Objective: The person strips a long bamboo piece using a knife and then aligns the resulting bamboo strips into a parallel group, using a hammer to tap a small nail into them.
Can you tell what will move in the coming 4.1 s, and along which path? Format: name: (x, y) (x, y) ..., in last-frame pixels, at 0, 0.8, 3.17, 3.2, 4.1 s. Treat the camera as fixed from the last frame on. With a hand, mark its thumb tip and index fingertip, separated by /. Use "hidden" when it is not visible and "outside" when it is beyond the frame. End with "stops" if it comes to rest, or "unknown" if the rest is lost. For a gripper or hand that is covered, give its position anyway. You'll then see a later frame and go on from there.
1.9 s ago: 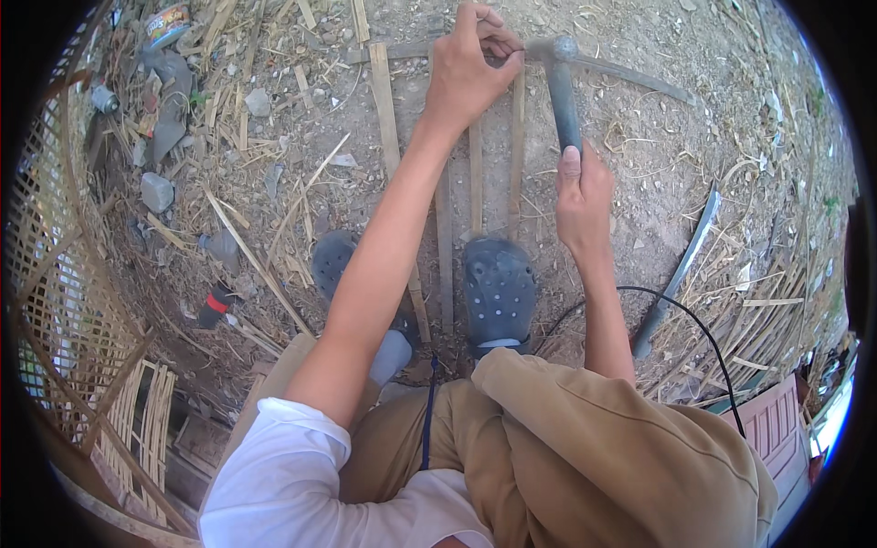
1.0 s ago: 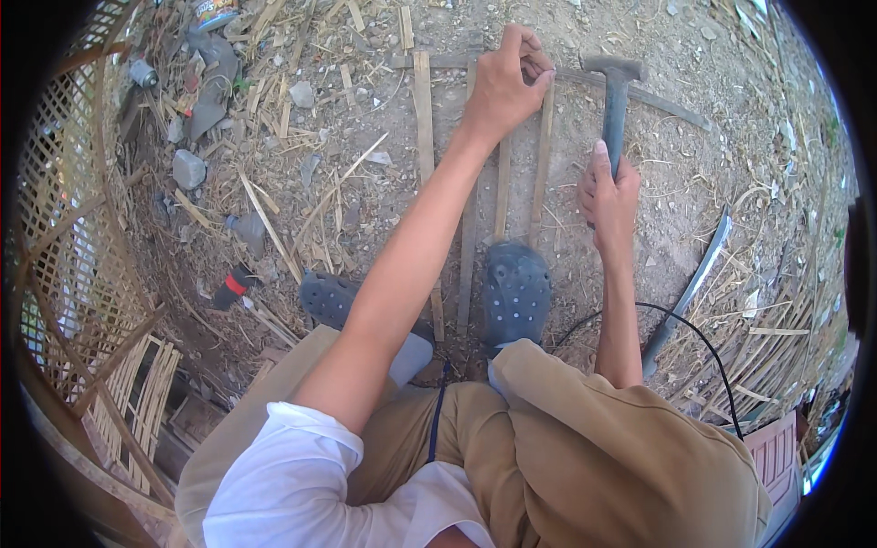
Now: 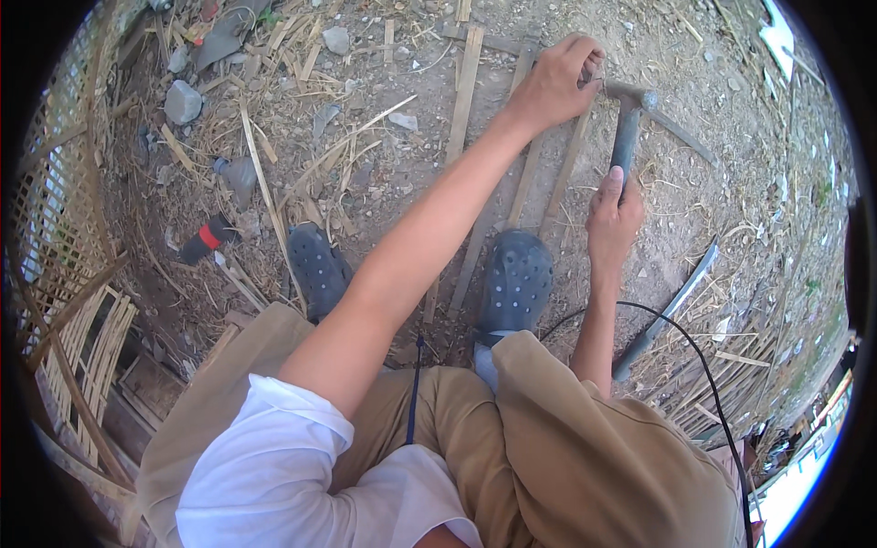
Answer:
right hand: (614, 169)/(600, 192) (618, 156)/(609, 174) (617, 152)/(614, 173) stops

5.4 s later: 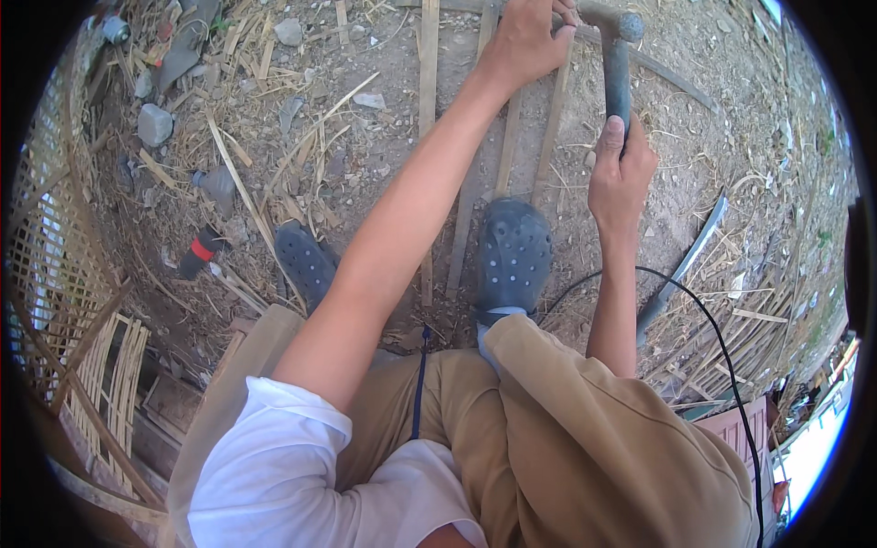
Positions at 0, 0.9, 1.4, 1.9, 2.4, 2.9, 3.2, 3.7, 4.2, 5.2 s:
hammer with dark handle: (617, 77) (608, 80) (615, 85) (603, 81) (601, 73) (591, 70) (600, 66) (597, 71) (604, 77) (610, 86)
right hand: (609, 111)/(605, 129) (608, 117)/(605, 127) (608, 118)/(603, 124) (605, 117)/(601, 133) (606, 108)/(602, 122) (598, 104)/(596, 118) (600, 103)/(598, 119) (601, 108)/(598, 125) (604, 109)/(599, 127) (596, 116)/(587, 133)

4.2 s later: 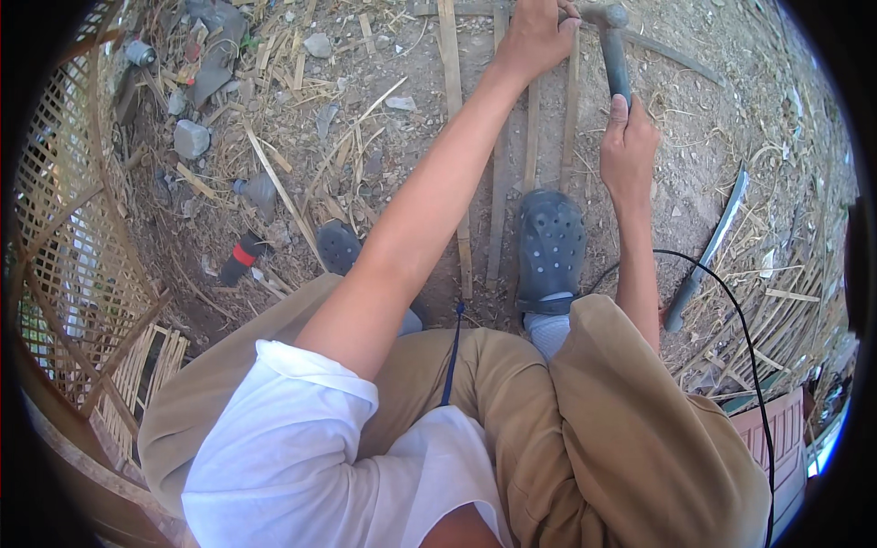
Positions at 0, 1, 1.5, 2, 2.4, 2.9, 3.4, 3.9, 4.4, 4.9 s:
hammer with dark handle: (615, 63) (622, 71) (619, 78) (628, 81) (615, 79) (611, 62) (612, 90) (611, 97) stops
left hand: (570, 14)/outside (571, 20)/outside (570, 27)/outside (566, 49)/(535, 6) (572, 51)/(533, 10) (565, 49)/(529, 10) (557, 44)/(541, 18) outside outside (565, 11)/(562, 2)
right hand: (620, 93)/(618, 112) (613, 101)/(608, 119) (618, 107)/(608, 128) (624, 107)/(608, 128) (613, 111)/(604, 127) (619, 96)/(611, 117) (615, 122)/(607, 143) (613, 130)/(605, 150) stops

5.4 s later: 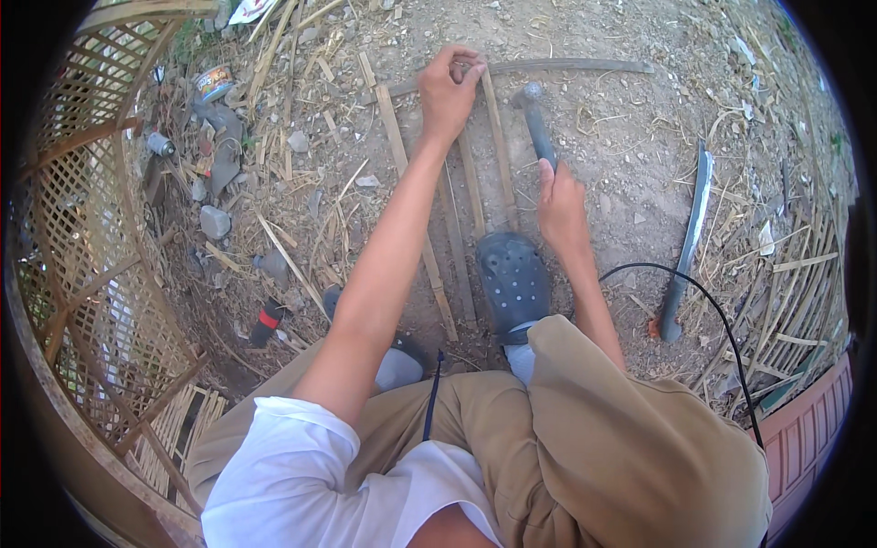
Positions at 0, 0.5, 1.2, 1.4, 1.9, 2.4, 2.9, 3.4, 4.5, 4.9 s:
hammer with dark handle: (539, 130) (537, 129) (534, 128) (515, 128) (619, 36) outside (320, 97) (440, 131) (464, 138) (237, 69)
left hand: (483, 69)/(477, 60) (479, 74)/(468, 61) (482, 75)/(468, 62) (467, 75)/(451, 62) (325, 30)/(322, 11) (128, 261)/(126, 254) (151, 327)/(153, 323) (166, 359)/(166, 358) (170, 367)/(169, 364) (156, 349)/(156, 343)
right hand: (545, 161)/(550, 181) (546, 160)/(550, 181) (542, 161)/(548, 179) (533, 158)/(540, 174) (622, 90)/(637, 118) outside (359, 119)/(375, 110) (475, 152)/(483, 134) (530, 119)/(532, 122) (388, 14)/outside

